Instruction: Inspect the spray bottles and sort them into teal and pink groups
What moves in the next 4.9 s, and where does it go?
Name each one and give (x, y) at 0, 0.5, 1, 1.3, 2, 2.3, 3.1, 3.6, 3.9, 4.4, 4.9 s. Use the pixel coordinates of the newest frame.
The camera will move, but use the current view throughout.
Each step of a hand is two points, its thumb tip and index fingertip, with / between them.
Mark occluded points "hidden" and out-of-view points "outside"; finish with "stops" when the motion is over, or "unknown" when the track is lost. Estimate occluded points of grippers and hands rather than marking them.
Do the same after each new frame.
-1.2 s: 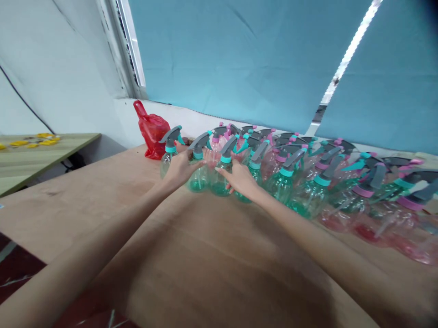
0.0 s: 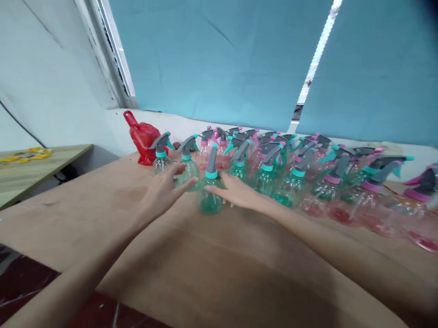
teal spray bottle with grey trigger head: (211, 185) (268, 248) (317, 232) (319, 222) (315, 219) (314, 216) (315, 216) (320, 214) (315, 214) (312, 211) (310, 211)
left hand: (195, 178)/(188, 165) (281, 221)/(278, 197) (330, 216)/(330, 197) (325, 208)/(334, 194) (317, 208)/(327, 203) (319, 206)/(324, 191) (319, 201)/(321, 188) (324, 205)/(328, 198) (319, 203)/(324, 193) (316, 198)/(317, 191) (314, 198)/(315, 188)
right hand: (208, 188)/(211, 175) (262, 268)/(264, 238) (317, 236)/(305, 221) (311, 236)/(300, 215) stops

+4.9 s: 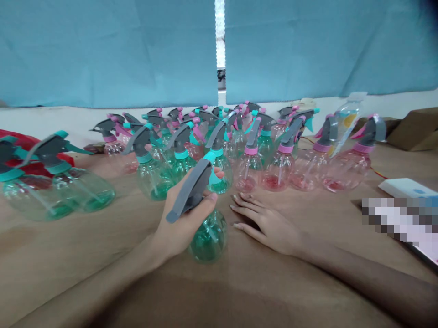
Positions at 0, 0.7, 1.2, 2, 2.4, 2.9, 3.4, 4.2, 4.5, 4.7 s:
left hand: (215, 194)/(218, 178) (212, 199)/(220, 188) (214, 198)/(220, 174) (217, 195)/(222, 169) (215, 194)/(221, 167) (214, 197)/(223, 184) (214, 194)/(220, 176) (213, 195)/(221, 184) (214, 197)/(220, 198) (214, 198)/(216, 203)

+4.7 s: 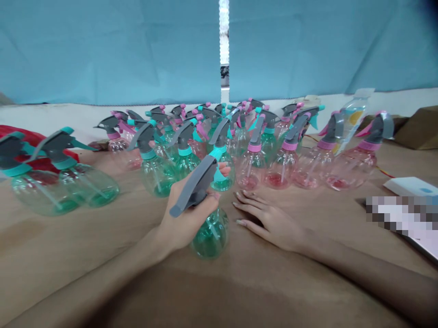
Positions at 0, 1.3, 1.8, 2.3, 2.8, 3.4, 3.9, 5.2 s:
teal spray bottle with grey trigger head: (207, 212) (208, 211) (190, 221) (109, 226) (103, 192) (119, 180) (114, 178) (117, 170)
teal spray bottle with grey trigger head: (154, 164) (154, 164) (154, 164) (154, 164) (154, 164) (153, 172) (150, 181) (208, 231)
left hand: (218, 194)/(220, 198) (216, 190)/(220, 177) (204, 199)/(198, 181) (107, 224)/(101, 211) (103, 187)/(103, 180) (119, 176)/(115, 162) (109, 178)/(102, 160) (216, 205)/(228, 178)
right hand: (241, 224)/(233, 204) (240, 229)/(233, 205) (184, 262)/(192, 208) (103, 264)/(137, 212) (142, 184)/(162, 167) (139, 167)/(160, 164) (133, 179)/(155, 169) (250, 238)/(240, 207)

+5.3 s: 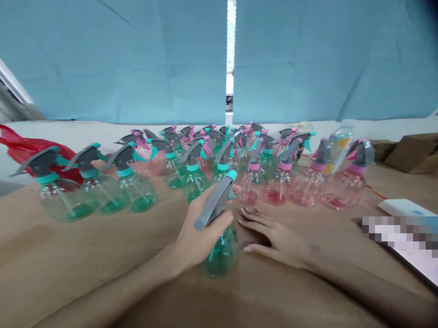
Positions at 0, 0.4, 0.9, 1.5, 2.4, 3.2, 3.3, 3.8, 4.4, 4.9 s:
teal spray bottle with grey trigger head: (219, 233) (222, 227) (218, 230) (220, 223) (220, 223) (217, 226) (217, 226) (218, 223) stops
left hand: (228, 211)/(239, 186) (230, 210)/(244, 191) (226, 212)/(234, 205) (230, 206)/(238, 193) (230, 206)/(238, 192) (224, 212)/(237, 199) (223, 213)/(235, 204) (226, 206)/(236, 187) stops
right hand: (250, 252)/(240, 220) (249, 252)/(240, 219) (250, 251)/(240, 219) (250, 250)/(240, 219) (250, 247)/(239, 219) (250, 247)/(240, 220) (249, 247)/(240, 221) (250, 247)/(240, 220) stops

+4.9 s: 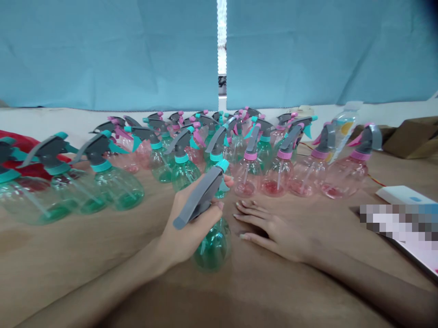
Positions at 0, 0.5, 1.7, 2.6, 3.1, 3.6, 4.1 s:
left hand: (221, 204)/(231, 184) (222, 206)/(231, 182) (217, 207)/(223, 202) (220, 203)/(231, 183) (221, 202)/(230, 183) (215, 206)/(224, 202) (214, 207)/(223, 203)

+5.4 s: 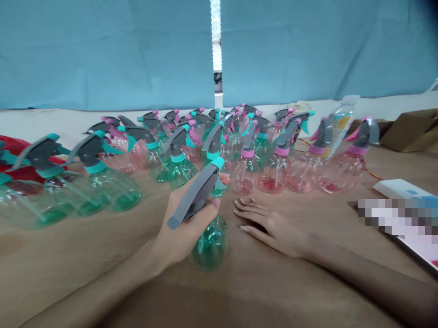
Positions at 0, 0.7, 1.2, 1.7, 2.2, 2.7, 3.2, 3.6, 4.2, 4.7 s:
teal spray bottle with grey trigger head: (206, 220) (205, 223) (204, 226) (206, 225) (208, 227) (184, 233) (119, 245) (130, 206) (146, 184) (144, 180)
left hand: (218, 201)/(226, 182) (215, 203)/(224, 197) (212, 209)/(219, 205) (217, 203)/(228, 182) (224, 202)/(230, 171) (201, 209)/(206, 173) (137, 215)/(133, 181) (95, 236)/(88, 214) (109, 243)/(114, 233) (114, 245)/(116, 234)
right hand: (245, 231)/(232, 212) (245, 231)/(232, 211) (245, 231)/(233, 211) (245, 231)/(232, 212) (245, 231)/(233, 212) (218, 241)/(209, 221) (98, 284)/(131, 224) (113, 225)/(143, 198) (131, 195)/(157, 178) (132, 191)/(155, 174)

